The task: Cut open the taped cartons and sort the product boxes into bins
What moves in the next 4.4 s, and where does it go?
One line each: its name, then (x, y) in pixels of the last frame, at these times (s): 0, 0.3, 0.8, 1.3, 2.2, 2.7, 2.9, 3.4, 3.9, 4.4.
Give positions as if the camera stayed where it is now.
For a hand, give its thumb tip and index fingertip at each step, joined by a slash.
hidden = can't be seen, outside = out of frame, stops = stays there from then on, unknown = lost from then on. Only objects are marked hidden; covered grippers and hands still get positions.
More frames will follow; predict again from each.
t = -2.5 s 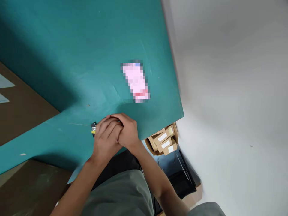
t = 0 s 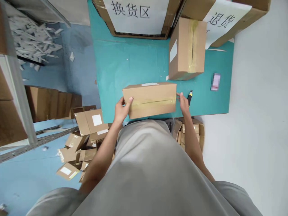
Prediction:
long taped cardboard carton: (150, 100) (147, 93) (147, 95) (149, 104) (149, 102) (148, 102) (148, 102) (149, 102) (149, 102) (147, 105)
black and yellow utility knife: (189, 98) (189, 98) (178, 99) (166, 102) (141, 108) (138, 106) (138, 106) (142, 104) (179, 101) (184, 110)
left hand: (132, 97)/(130, 97) (133, 98)/(126, 92) (135, 103)/(127, 90) (139, 113)/(127, 95) (139, 112)/(134, 96) (137, 112)/(133, 95) (137, 112)/(133, 95) (138, 112)/(133, 95) (137, 111)/(133, 94) (132, 111)/(130, 95)
right hand: (181, 93)/(177, 95) (185, 100)/(189, 97) (176, 99)/(175, 96) unknown

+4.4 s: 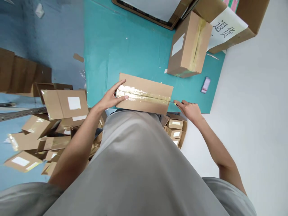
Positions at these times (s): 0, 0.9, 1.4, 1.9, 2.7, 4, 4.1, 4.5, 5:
long taped cardboard carton: (145, 95) (134, 93) (162, 92) (161, 91) (163, 90) (160, 90) (156, 91) (145, 92) (149, 92)
black and yellow utility knife: (178, 105) (165, 105) (188, 93) (175, 96) (150, 101) (186, 99) (183, 97) (167, 104) (173, 103)
left hand: (130, 98)/(127, 80) (108, 91)/(104, 79) (144, 96)/(140, 82) (149, 83)/(149, 76) (149, 84)/(148, 75) (146, 80)/(142, 70) (138, 76)/(136, 67) (130, 73)/(128, 66) (170, 101)/(174, 89)
right hand: (179, 106)/(175, 101) (161, 101)/(160, 104) (180, 90)/(182, 93) unknown

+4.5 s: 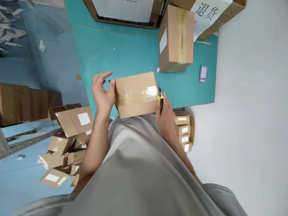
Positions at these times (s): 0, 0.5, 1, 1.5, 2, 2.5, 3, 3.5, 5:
long taped cardboard carton: (136, 94) (141, 93) (140, 93) (143, 93) (148, 96) (149, 96) (132, 95) (132, 96) (152, 93)
black and yellow utility knife: (161, 101) (168, 99) (167, 99) (170, 96) (172, 110) (171, 115) (171, 105) (163, 101) (147, 97)
left hand: (117, 80)/(115, 73) (164, 98)/(166, 85) (162, 95)/(164, 85) (163, 94)/(165, 83) (167, 98)/(170, 88) (166, 99)/(169, 90) (140, 96)/(143, 84) (107, 104)/(109, 95) (132, 100)/(132, 94)
right hand: (159, 104)/(162, 91) (167, 101)/(167, 92) (166, 100)/(167, 88) (169, 98)/(170, 90) (171, 111)/(172, 104) (170, 116)/(172, 109) (171, 99)/(168, 101) (161, 96)/(159, 98) (146, 99)/(144, 94)

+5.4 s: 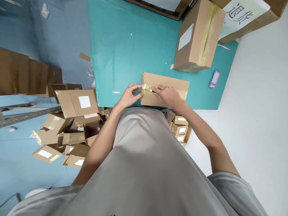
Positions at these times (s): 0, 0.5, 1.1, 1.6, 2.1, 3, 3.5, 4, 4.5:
long taped cardboard carton: (164, 90) (164, 90) (164, 90) (164, 91) (164, 91) (150, 90) (152, 91) (166, 91) (168, 90)
black and yellow utility knife: (154, 91) (153, 91) (153, 91) (151, 92) (174, 94) (202, 95) (184, 104) (190, 96) (190, 95)
left hand: (144, 94)/(144, 88) (143, 94)/(144, 88) (143, 94)/(144, 88) (145, 94)/(144, 87) (145, 93)/(142, 86) (128, 89)/(125, 85) (124, 90)/(119, 77) (146, 95)/(144, 73) (149, 96)/(149, 74)
right hand: (156, 93)/(152, 88) (156, 92)/(153, 90) (157, 92)/(152, 89) (153, 91)/(150, 90) (175, 93)/(170, 93) (197, 93)/(195, 95) (178, 98)/(178, 100) (184, 93)/(185, 94) (185, 93)/(186, 93)

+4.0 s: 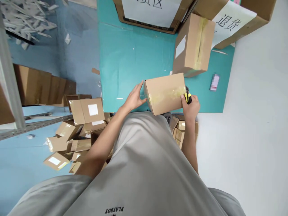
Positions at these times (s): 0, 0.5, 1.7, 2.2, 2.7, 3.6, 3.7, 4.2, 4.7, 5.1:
black and yellow utility knife: (188, 97) (188, 97) (153, 102) (151, 104) (151, 113) (186, 109) (186, 110) (184, 107) stops
left hand: (147, 99)/(144, 79) (149, 100)/(148, 80) (151, 89)/(149, 77) (152, 90)/(148, 78) (151, 87)/(148, 78) (159, 91)/(153, 73) (165, 98)/(162, 81) (164, 101)/(164, 88) (167, 103)/(165, 89) (166, 103)/(164, 90)
right hand: (182, 94)/(184, 96) (182, 94)/(184, 95) (154, 105)/(152, 103) (155, 109)/(149, 111) (155, 118)/(151, 120) (182, 110)/(181, 108) (182, 111)/(181, 108) (182, 109)/(180, 105) (183, 111)/(180, 109) (183, 111)/(180, 109)

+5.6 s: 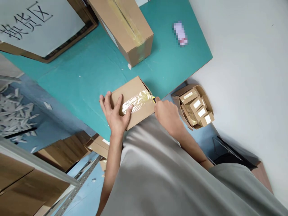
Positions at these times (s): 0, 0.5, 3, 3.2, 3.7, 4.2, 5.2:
long taped cardboard carton: (133, 103) (134, 102) (118, 102) (114, 101) (110, 105) (112, 103) (114, 108)
black and yellow utility knife: (154, 100) (156, 99) (159, 84) stops
left hand: (133, 106)/(123, 95) (133, 106)/(123, 94) (86, 112)/(93, 110) (87, 116)/(90, 115) (90, 121)/(93, 124) (114, 128)/(91, 121) (117, 117)/(115, 117)
right hand: (158, 104)/(156, 103) (160, 104)/(157, 104) (141, 79)/(142, 84) (134, 83)/(136, 85) (127, 83)/(127, 80) (112, 91)/(108, 68) (123, 106)/(120, 100)

